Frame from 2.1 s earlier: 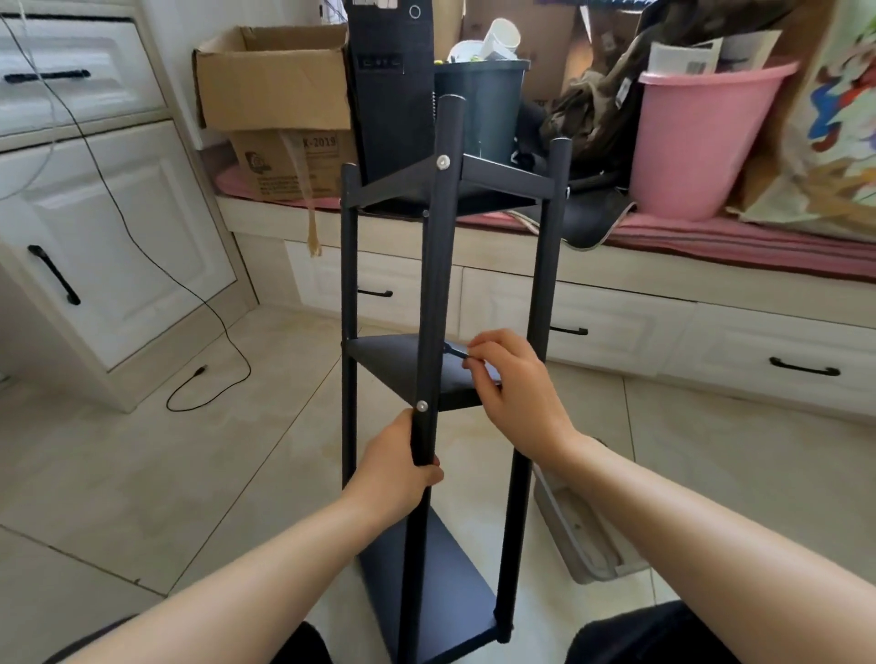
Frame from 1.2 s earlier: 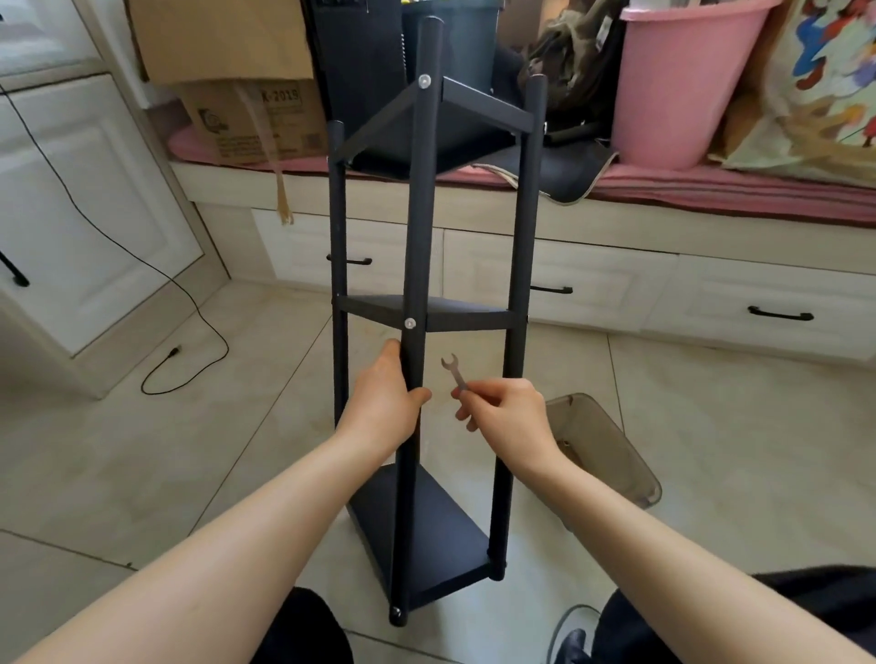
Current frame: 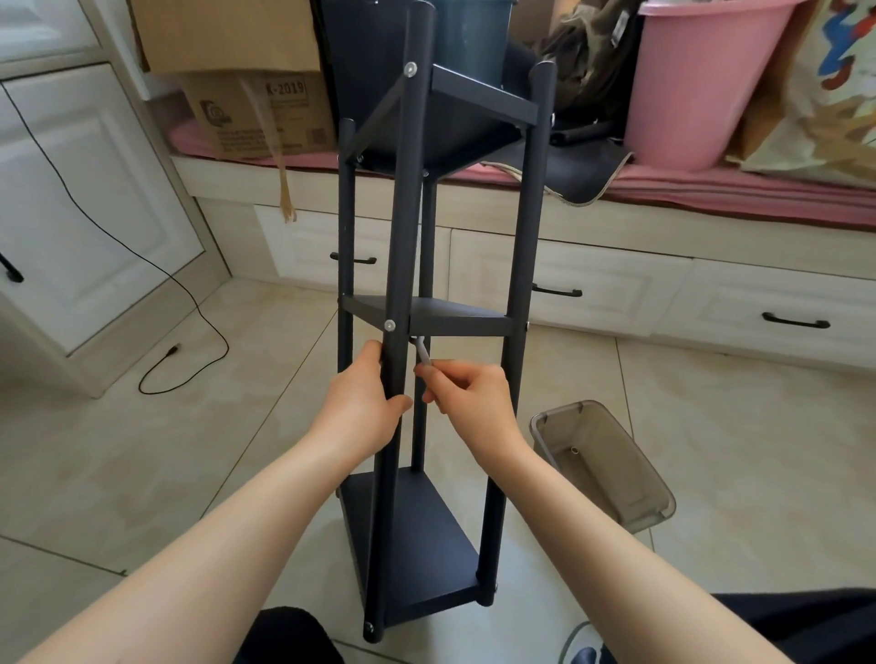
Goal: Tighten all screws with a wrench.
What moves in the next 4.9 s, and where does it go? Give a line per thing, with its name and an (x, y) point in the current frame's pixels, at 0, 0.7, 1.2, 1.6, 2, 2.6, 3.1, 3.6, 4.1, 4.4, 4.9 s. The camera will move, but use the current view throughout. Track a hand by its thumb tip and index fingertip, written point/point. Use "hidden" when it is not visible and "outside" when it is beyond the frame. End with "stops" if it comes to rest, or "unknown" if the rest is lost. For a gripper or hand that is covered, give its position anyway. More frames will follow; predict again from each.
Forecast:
black three-tier shelf rack: (428, 318) (421, 317) (406, 313) (410, 315) (411, 316) (407, 315) (392, 314) (390, 314) (406, 314) stops
small silver wrench: (423, 353) (413, 345) (396, 340) (397, 357) (392, 357) (395, 344) (382, 341) (372, 340) (392, 354) (388, 348) (395, 349)
left hand: (407, 389)/(392, 353) (397, 391)/(374, 344) (385, 391)/(368, 354) (382, 394)/(370, 359) (380, 393)/(369, 358) (378, 390)/(358, 353) (370, 388)/(353, 357) (370, 390)/(355, 358) (377, 391)/(365, 360) (381, 390)/(365, 358) (379, 396)/(359, 356)
right hand: (425, 365)/(412, 371) (415, 352)/(406, 347) (397, 348)/(395, 338) (377, 343)/(375, 340) (376, 349)/(369, 349) (394, 353)/(393, 349) (387, 349)/(379, 341) (370, 347)/(369, 338) (374, 341)/(370, 343) (385, 360)/(379, 373) (401, 360)/(394, 358)

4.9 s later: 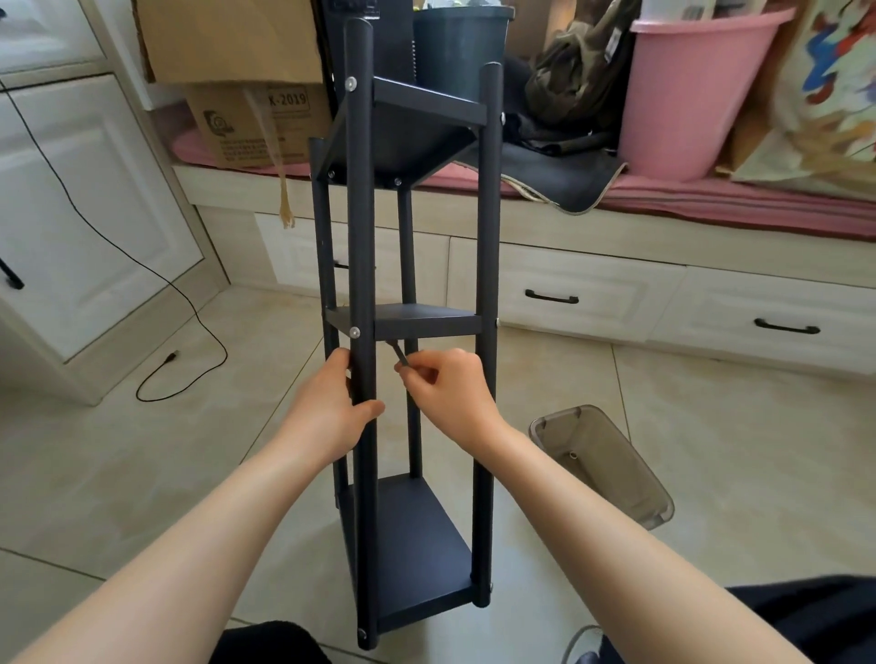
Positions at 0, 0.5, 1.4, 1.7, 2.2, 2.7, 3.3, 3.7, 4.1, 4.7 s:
black three-tier shelf rack: (407, 322) (412, 325) (415, 323) (421, 323) (427, 331) (431, 337) (415, 343) (412, 344) (402, 349) (383, 352)
small silver wrench: (400, 353) (404, 351) (397, 352) (394, 352) (478, 373) (520, 278) (467, 256) (452, 267) (403, 279) (372, 274)
left hand: (384, 400)/(364, 361) (384, 400)/(367, 362) (382, 400)/(370, 366) (386, 398)/(374, 361) (389, 409)/(374, 368) (381, 421)/(370, 376) (359, 432)/(346, 389) (347, 431)/(335, 386) (356, 434)/(328, 413) (409, 456)/(403, 419)
right hand: (406, 364)/(399, 362) (404, 355)/(397, 348) (384, 348)/(382, 346) (389, 356)/(386, 358) (496, 381)/(493, 393) (512, 299)/(506, 304) (462, 276)/(456, 279) (452, 285)/(447, 291) (409, 293)/(409, 284) (375, 293)/(373, 291)

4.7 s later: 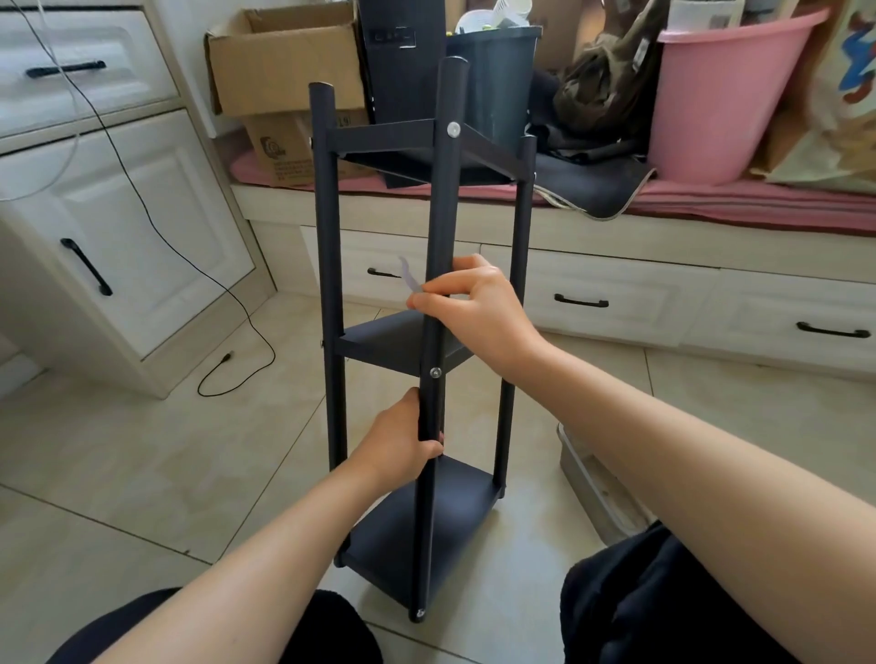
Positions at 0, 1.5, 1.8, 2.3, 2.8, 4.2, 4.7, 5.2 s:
black three-tier shelf rack: (419, 345) (399, 320) (396, 321) (401, 321) (401, 320) (389, 319) (396, 319) (399, 317)
small silver wrench: (411, 277) (394, 361) (390, 359) (394, 355) (393, 364) (380, 353) (378, 353) hidden
left hand: (441, 439)/(436, 407) (385, 412)/(374, 374) (383, 414)/(370, 374) (388, 415)/(375, 375) (379, 417)/(372, 381) (368, 416)/(357, 374) (373, 417)/(365, 377) (365, 421)/(365, 382)
right hand: (412, 292)/(411, 291) (397, 370)/(387, 373) (394, 368)/(383, 371) (396, 363)/(391, 359) (379, 355)/(377, 356) (382, 359)/(379, 354) (382, 357)/(380, 351) (363, 357)/(363, 354)

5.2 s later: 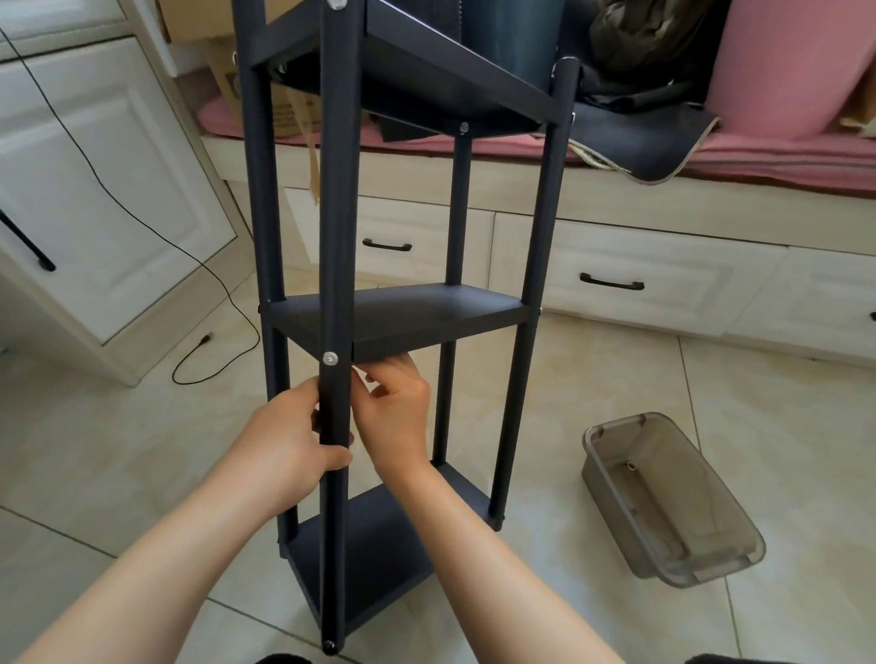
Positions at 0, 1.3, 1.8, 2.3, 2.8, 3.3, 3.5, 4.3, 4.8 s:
black three-tier shelf rack: (393, 316) (367, 318) (357, 317) (366, 317) (377, 317) (387, 322) (395, 323) (405, 342) (425, 336)
small silver wrench: hidden (352, 364) (344, 357) (364, 362) (385, 366) (404, 371) (489, 362) (527, 307) (554, 268)
left hand: (344, 458)/(345, 403) (333, 453)/(321, 395) (332, 453)/(318, 395) (329, 454)/(325, 392) (328, 452)/(325, 397) (348, 454)/(337, 390) (358, 453)/(346, 393) (300, 477)/(296, 449) (290, 459)/(291, 424)
right hand: (345, 368)/(345, 363) (353, 373)/(346, 378) (346, 364)/(345, 361) (340, 361)/(334, 367) (349, 360)/(341, 367) (419, 383)/(413, 380) (503, 364)/(499, 376) (536, 300)/(533, 306) (552, 287)/(548, 296)

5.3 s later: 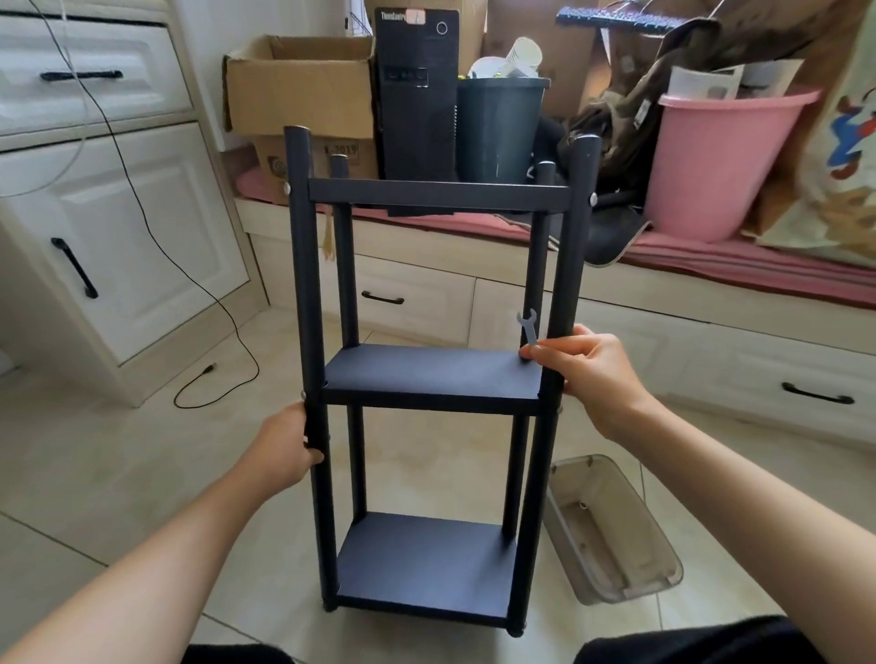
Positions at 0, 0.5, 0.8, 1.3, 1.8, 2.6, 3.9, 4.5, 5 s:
black three-tier shelf rack: (434, 378) (442, 391) (438, 398) (425, 393) (408, 398) (420, 397) (393, 388) (384, 379) (391, 385)
small silver wrench: (530, 329) (523, 336) (514, 349) (458, 342) (387, 341) (429, 461) (372, 412) (361, 401) (376, 411)
left hand: (314, 457)/(316, 428) (321, 462)/(321, 422) (320, 463)/(320, 424) (418, 512)/(406, 490) (435, 471)/(424, 440) (402, 459)/(394, 432) (350, 449)/(345, 429) (350, 440)/(344, 418) (354, 443)/(346, 425)
right hand: (527, 347)/(520, 352) (520, 355)/(516, 357) (513, 372)/(505, 371) (458, 362)/(456, 365) (386, 366)/(380, 365) (440, 478)/(431, 493) (370, 419)/(365, 423) (356, 411)/(350, 417) (381, 423)/(371, 422)

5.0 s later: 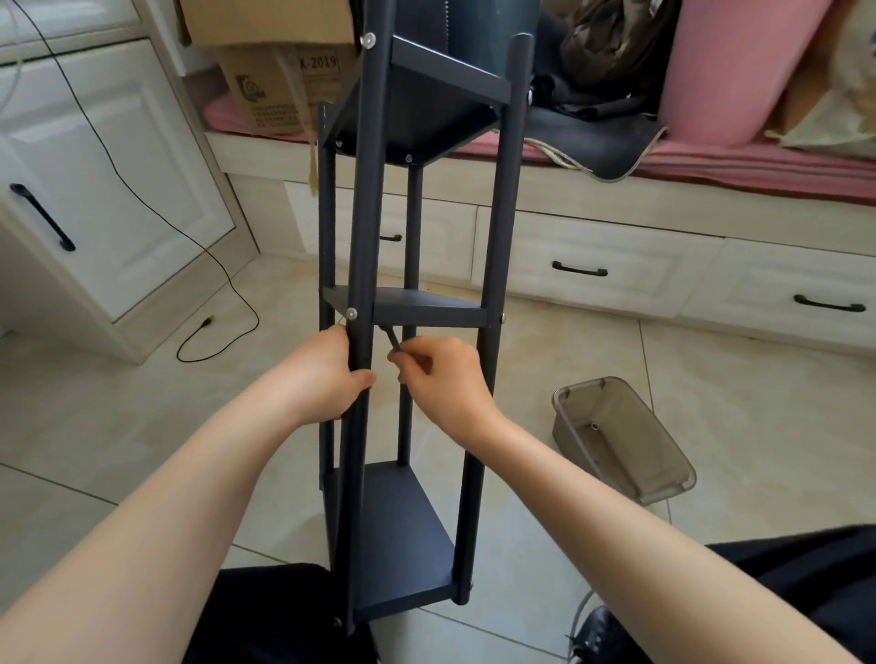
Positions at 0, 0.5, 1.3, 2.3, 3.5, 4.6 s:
black three-tier shelf rack: (407, 309) (402, 307) (391, 306) (395, 307) (389, 307) (399, 312)
small silver wrench: (393, 338) (383, 333) (373, 350) (387, 343) (374, 352) (477, 337)
left hand: (374, 371)/(363, 354) (371, 372)/(359, 354) (361, 373)/(351, 352) (366, 373)/(355, 357) (357, 376)/(347, 356) (367, 390)/(351, 363)
right hand: (400, 350)/(388, 351) (389, 339)/(380, 346) (362, 341)/(360, 340) (395, 356)/(385, 358) (360, 340)/(360, 341) (495, 330)/(488, 354)

